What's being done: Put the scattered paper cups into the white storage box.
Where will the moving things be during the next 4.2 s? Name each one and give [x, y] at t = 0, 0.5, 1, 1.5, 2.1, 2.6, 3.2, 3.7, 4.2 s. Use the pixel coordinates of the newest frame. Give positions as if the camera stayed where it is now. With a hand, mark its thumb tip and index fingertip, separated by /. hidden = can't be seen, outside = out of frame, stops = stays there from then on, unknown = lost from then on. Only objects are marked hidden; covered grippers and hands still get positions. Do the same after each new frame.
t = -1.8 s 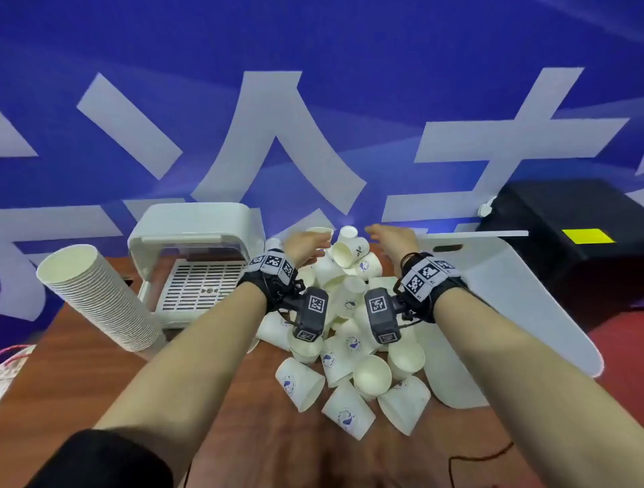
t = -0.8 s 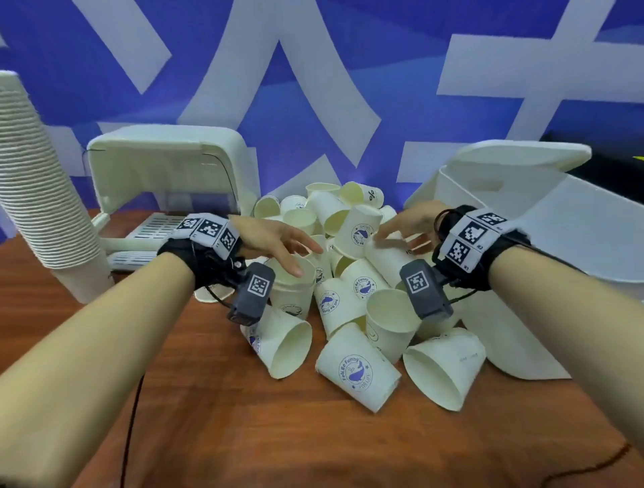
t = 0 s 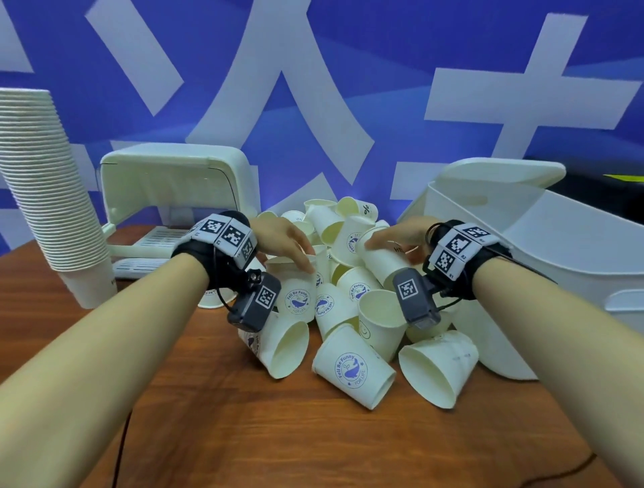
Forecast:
white paper cup with blue logo: [295, 291] [303, 289] [329, 249] [342, 239] [350, 234] [355, 231] [363, 229] [383, 175] [479, 134]
white paper cup with blue logo: [384, 260] [378, 245] [364, 226] [377, 227] [388, 230] [394, 235] [402, 234] [425, 182] [533, 156]
left hand: [315, 270]/[312, 259] [327, 263]/[311, 258] [339, 210]/[317, 231] [347, 198]/[336, 220] [346, 194]/[328, 216] [344, 195]/[328, 207] [344, 197]/[333, 210] [392, 144]/[367, 161] [512, 142]/[453, 112]
right hand: [363, 248]/[387, 246] [356, 226]/[381, 227] [354, 203]/[351, 204] [374, 204]/[360, 204] [371, 211]/[377, 218] [375, 211]/[380, 228] [385, 210]/[390, 226] [417, 163]/[422, 183] [515, 127]/[517, 152]

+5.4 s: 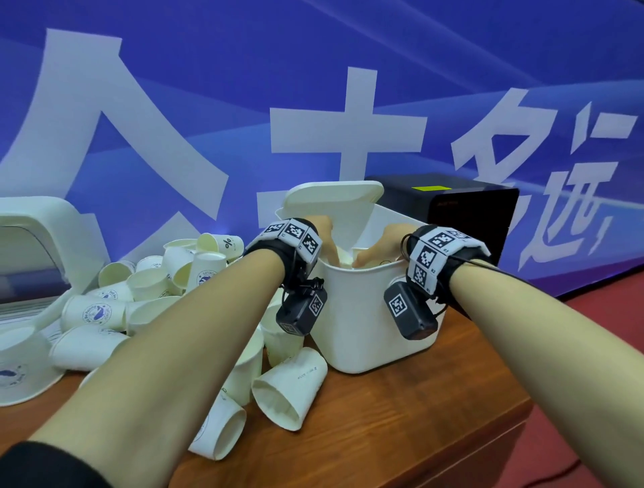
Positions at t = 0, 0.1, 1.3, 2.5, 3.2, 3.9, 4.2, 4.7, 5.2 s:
white paper cup with blue logo: [218, 427] [218, 427] [218, 427] [222, 395] [200, 327] [204, 222] [260, 201] [331, 219] [332, 238]
white paper cup with blue logo: [245, 366] [245, 366] [245, 366] [240, 344] [248, 292] [256, 230] [310, 202] [372, 234] [374, 256]
left hand: [342, 269]/[326, 237] [343, 269]/[330, 232] [211, 269]/[211, 276] [193, 419]/[219, 363] [194, 315]/[209, 294] [226, 210]/[222, 200] [282, 198]/[254, 180] [358, 217]/[332, 216] [340, 258]/[315, 240]
right hand: [355, 264]/[377, 257] [354, 265]/[376, 257] [206, 294]/[230, 280] [222, 370]/[229, 307] [213, 291]/[243, 272] [222, 200]/[228, 205] [284, 168]/[290, 184] [351, 206]/[365, 215] [356, 252]/[372, 246]

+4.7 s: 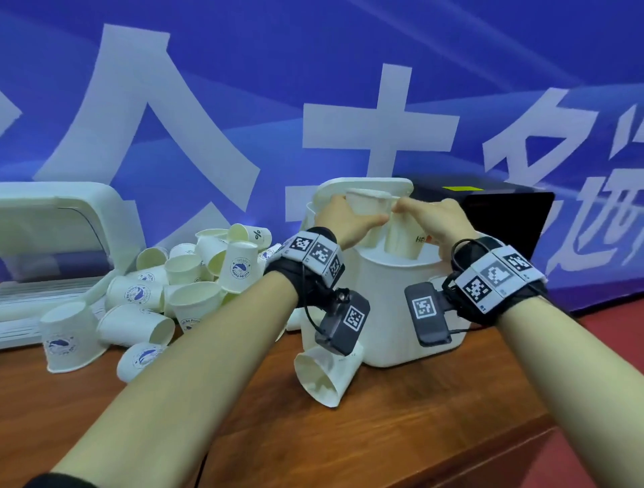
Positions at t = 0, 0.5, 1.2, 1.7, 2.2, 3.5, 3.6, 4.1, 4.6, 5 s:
white paper cup with blue logo: [367, 213] [365, 232] [357, 231] [347, 234] stops
white paper cup with blue logo: [406, 230] [406, 253] [391, 255] [383, 250] stops
white paper cup with blue logo: [166, 383] [166, 383] [166, 383] [166, 383] [166, 383] [166, 383] [126, 391] [143, 385] [135, 356] [136, 271]
white paper cup with blue logo: [220, 352] [220, 352] [220, 352] [220, 352] [220, 352] [220, 352] [211, 356] [208, 359] [213, 316] [225, 237]
left hand: [395, 213]/[366, 211] [372, 253]/[347, 234] [371, 252]/[340, 224] [344, 198]/[335, 198] [255, 212]/[260, 219] [193, 332]/[190, 341] [195, 351]/[194, 351] [159, 405]/[193, 347] [200, 345]/[202, 321] [186, 241]/[195, 238]
right hand: [388, 201]/[399, 211] [389, 248]/[405, 243] [377, 246]/[391, 242] [375, 206]/[382, 200] [268, 232]/[271, 242] [194, 340]/[226, 313] [193, 343]/[223, 330] [185, 342]/[219, 331] [211, 292]/[221, 291] [242, 189]/[249, 206]

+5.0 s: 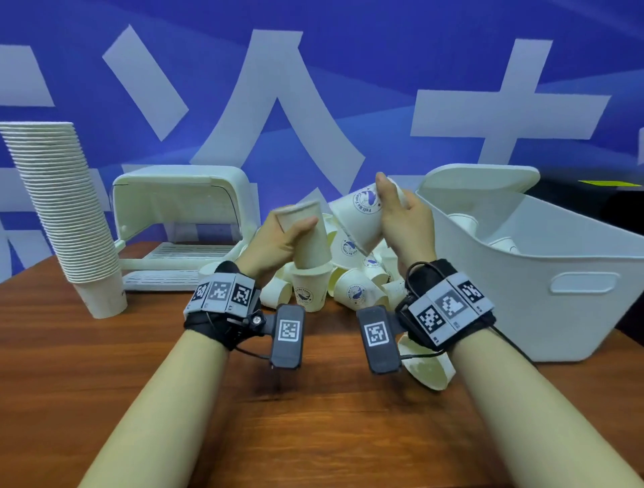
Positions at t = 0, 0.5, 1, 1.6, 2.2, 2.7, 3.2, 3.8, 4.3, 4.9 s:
white paper cup with blue logo: [307, 234] [373, 189] [464, 174] [479, 197] [484, 235] hidden hidden hidden hidden hidden
white paper cup with blue logo: [364, 214] [437, 163] [522, 167] [525, 205] [513, 245] hidden hidden hidden hidden hidden
white paper cup with blue logo: [311, 286] [311, 286] [311, 286] [311, 286] [311, 286] [311, 286] [311, 286] [311, 286] [313, 282] [307, 273]
left hand: [322, 217]/[322, 216] [399, 181]/[371, 175] [490, 178]/[450, 171] [496, 210]/[451, 194] [469, 221]/[455, 203] [455, 198]/[457, 194] [352, 204]/[355, 203] [302, 264]/[286, 242] [332, 280]/[291, 252] [327, 274]/[304, 257]
right hand: [375, 172]/[372, 190] [424, 176]/[441, 181] [493, 176]/[509, 178] [492, 215]/[526, 220] [525, 225]/[562, 213] [518, 193]/[515, 180] [396, 205]/[396, 195] [344, 260]/[359, 250] [341, 289]/[362, 267] [336, 294]/[357, 279]

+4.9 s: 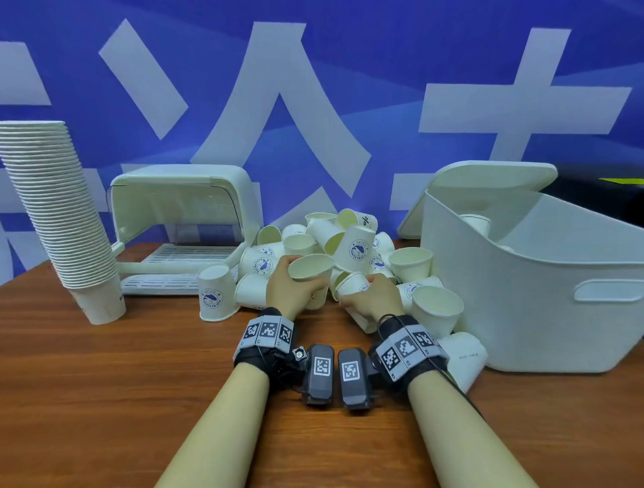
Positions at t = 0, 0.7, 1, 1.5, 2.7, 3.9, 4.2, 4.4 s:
white paper cup with blue logo: [311, 279] [305, 249] [324, 215] [411, 164] [507, 228] hidden hidden hidden
white paper cup with blue logo: [357, 298] [363, 247] [384, 214] [483, 171] [542, 242] hidden hidden hidden
left hand: [332, 279]/[307, 261] [329, 238]/[321, 233] [352, 211]/[313, 193] [436, 156]/[396, 154] [512, 220]/[490, 205] [346, 216]/[350, 213] [299, 246]/[304, 240] [278, 253]/[282, 247]
right hand: [341, 299]/[363, 283] [338, 241]/[359, 233] [354, 199]/[378, 198] [441, 150]/[466, 154] [526, 215]/[573, 203] [356, 214]/[370, 206] [321, 250]/[323, 253] [304, 260]/[307, 267]

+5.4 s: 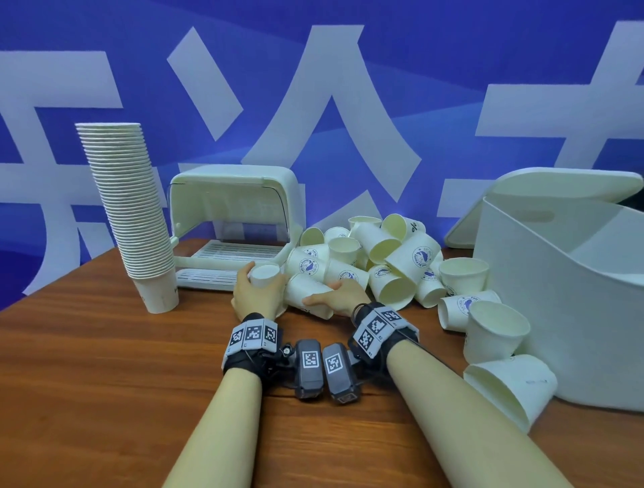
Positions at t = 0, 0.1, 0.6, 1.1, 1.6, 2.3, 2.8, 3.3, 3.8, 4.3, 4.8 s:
white paper cup with blue logo: [266, 286] [266, 285] [282, 273] [317, 261] [345, 227] [508, 177] [579, 198] hidden hidden hidden hidden
white paper cup with blue logo: [309, 295] [311, 296] [336, 277] [368, 262] [404, 223] [632, 163] outside [642, 256] hidden hidden hidden
left hand: [284, 269]/[256, 260] [284, 268]/[258, 261] [278, 255]/[257, 267] [335, 269]/[304, 264] [354, 224]/[354, 241] [539, 172]/[489, 190] [607, 220]/[546, 193] [576, 235]/[546, 208] [539, 208]/[536, 199] [477, 202]/[481, 200] [401, 263]/[400, 264]
right hand: [304, 297]/[325, 291] [305, 297]/[323, 295] [328, 275]/[332, 282] [346, 268]/[353, 260] [372, 220]/[377, 219] [550, 161]/[551, 173] [609, 207]/[607, 217] [574, 230]/[572, 233] [581, 200]/[576, 200] [509, 173]/[506, 170] [459, 252]/[460, 262]

